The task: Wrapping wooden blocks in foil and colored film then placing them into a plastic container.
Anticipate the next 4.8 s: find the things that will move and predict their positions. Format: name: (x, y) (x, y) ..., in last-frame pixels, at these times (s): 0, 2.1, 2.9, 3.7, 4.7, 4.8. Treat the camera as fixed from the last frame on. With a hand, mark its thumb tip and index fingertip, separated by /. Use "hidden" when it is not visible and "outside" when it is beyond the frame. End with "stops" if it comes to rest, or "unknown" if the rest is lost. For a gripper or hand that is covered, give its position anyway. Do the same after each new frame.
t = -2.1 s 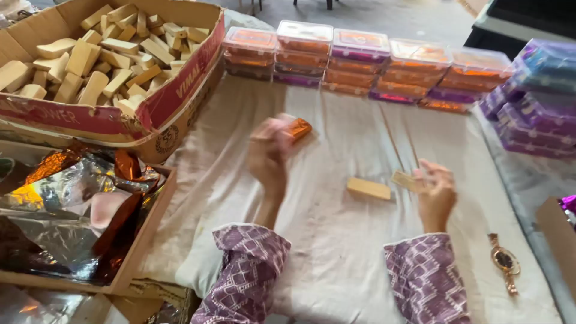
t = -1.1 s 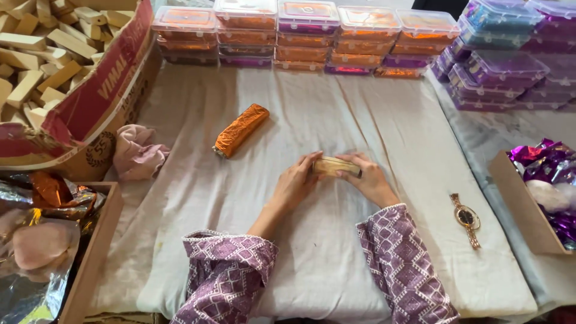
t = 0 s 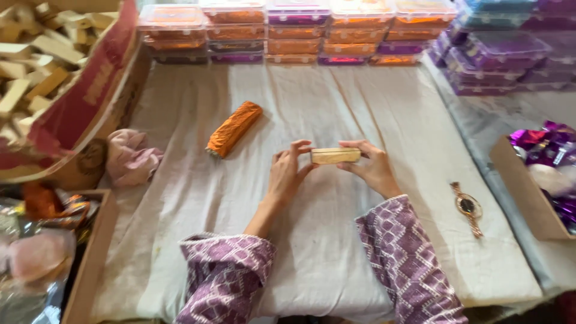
wooden block: (336, 151) (339, 165) (342, 161) (347, 161) (342, 159) (342, 159)
wooden block: (336, 158) (340, 171) (343, 168) stops
purple and silver foil sheet: hidden outside outside outside (306, 148) (301, 148)
left hand: (314, 164)/(305, 143) (321, 172)/(316, 159) (323, 172)/(320, 157) (328, 170)/(323, 153) (292, 155)/(273, 144) (287, 157)/(268, 147)

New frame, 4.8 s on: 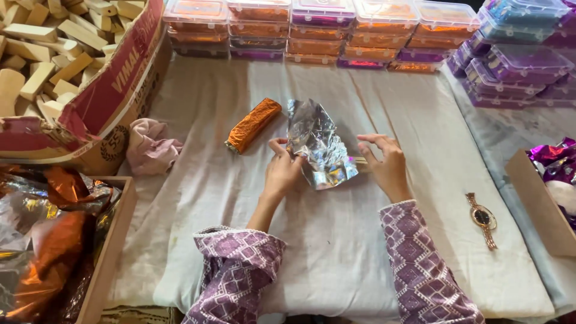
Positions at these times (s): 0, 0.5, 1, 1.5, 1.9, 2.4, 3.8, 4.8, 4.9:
wooden block: (359, 160) (354, 159) (367, 139) (313, 161) (336, 160) (340, 164) (334, 168) stops
wooden block: (360, 168) (353, 166) (362, 144) (310, 168) (332, 166) (340, 169) (334, 177) stops
purple and silver foil sheet: (318, 146) (297, 132) (314, 143) (324, 137) stops
left hand: (301, 155)/(282, 142) (292, 154)/(291, 145) (322, 162)/(313, 156) (331, 183)/(323, 157) (335, 184)/(304, 147) (325, 180)/(324, 150) (334, 166)/(337, 141) (257, 189)/(255, 189) (313, 203)/(316, 190)
right hand: (360, 145)/(361, 136) (352, 169)/(354, 149) (359, 154)/(367, 134) (313, 180)/(312, 157) (334, 175)/(335, 157) (339, 178)/(340, 163) (342, 172)/(343, 161) stops

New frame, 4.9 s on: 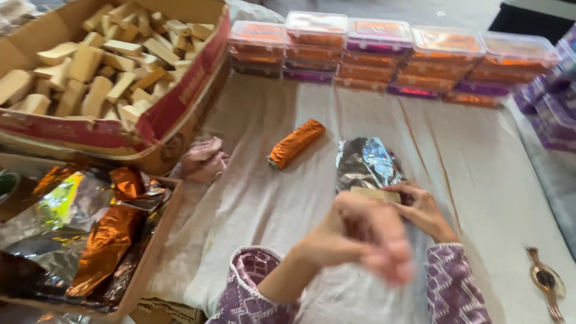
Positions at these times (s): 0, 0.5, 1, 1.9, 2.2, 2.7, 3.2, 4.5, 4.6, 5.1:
wooden block: (376, 193) (382, 194) (389, 195) (391, 192) hidden hidden hidden hidden hidden hidden
purple and silver foil sheet: (367, 168) (367, 168) (372, 168) (375, 170) (376, 174) (377, 175) (375, 173) (376, 173) (373, 180) (373, 181)
left hand: (356, 231)/(362, 218) (371, 210)/(373, 189) (374, 217)/(381, 189) (376, 199)/(377, 190) (378, 205)/(377, 192) (374, 214)/(375, 196) (376, 197)/(374, 185) (366, 202)/(371, 180) (367, 200)/(371, 178) (365, 203)/(363, 166)
right hand: (385, 204)/(385, 190) (386, 203)/(383, 189) (386, 202)/(385, 188) (386, 201)/(387, 186) (386, 202)/(387, 191) (387, 201)/(388, 191) (387, 186)/(389, 182) (379, 206)/(385, 178) (381, 205)/(383, 177) (380, 204)/(385, 181)

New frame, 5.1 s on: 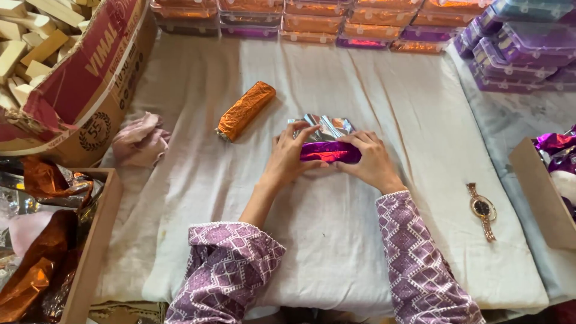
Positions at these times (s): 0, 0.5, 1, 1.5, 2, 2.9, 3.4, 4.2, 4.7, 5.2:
purple and silver foil sheet: (327, 142) (328, 146) (328, 146) (329, 150) (329, 154) (329, 154) (329, 155) (333, 156) (335, 155) (332, 159)
left hand: (322, 165)/(317, 128) (321, 160)/(314, 143) (319, 163)/(311, 142) (320, 155)/(308, 146) (318, 152)/(301, 153) (313, 144)/(302, 130) (311, 146)/(307, 133) (328, 169)/(322, 127) (323, 170)/(318, 134) (321, 171)/(314, 129)
right hand: (337, 165)/(340, 141) (335, 162)/(343, 138) (335, 159)/(344, 141) (339, 152)/(351, 146) (342, 149)/(351, 145) (342, 144)/(346, 138) (339, 145)/(342, 137) (340, 148)/(343, 144) stops

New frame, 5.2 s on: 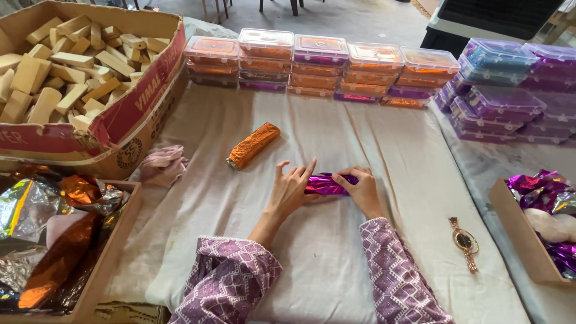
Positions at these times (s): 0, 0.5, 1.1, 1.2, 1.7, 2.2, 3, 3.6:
purple and silver foil sheet: (328, 184) (291, 156) (274, 145) (275, 146) (273, 145) (270, 146) (269, 150) (269, 150)
pink cloth: (163, 166) (163, 166) (163, 166) (163, 166) (163, 166) (163, 166) (246, 135) (351, 167)
left hand: (319, 196)/(314, 158) (290, 173)/(274, 157) (270, 158)/(250, 155) (270, 157)/(252, 153) (266, 151)/(254, 150) (264, 156)/(249, 135) (241, 143)/(244, 126) (340, 238)/(345, 197)
right hand: (334, 177)/(338, 174) (340, 170)/(342, 164) (336, 173)/(338, 164) (337, 174)/(338, 165) (337, 176)/(338, 165) (338, 178)/(339, 167) (357, 163)/(346, 164) (348, 170)/(347, 157)

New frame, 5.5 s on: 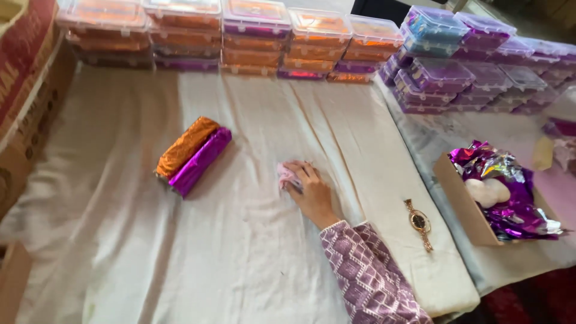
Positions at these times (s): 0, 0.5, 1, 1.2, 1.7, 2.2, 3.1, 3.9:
pink cloth: (288, 176) (286, 180) (288, 180) (306, 168) (313, 171) (317, 173) (319, 170) (304, 176)
clear plastic container: hidden hidden hidden (232, 264) (302, 227) (288, 176) (287, 152) (288, 156)
right hand: (283, 185)/(285, 166) (281, 188)/(281, 169) (284, 183)/(284, 168) (305, 166)/(303, 156) (322, 166)/(319, 160) (304, 178)/(307, 170) (314, 169)/(317, 156) (305, 173)/(304, 162)

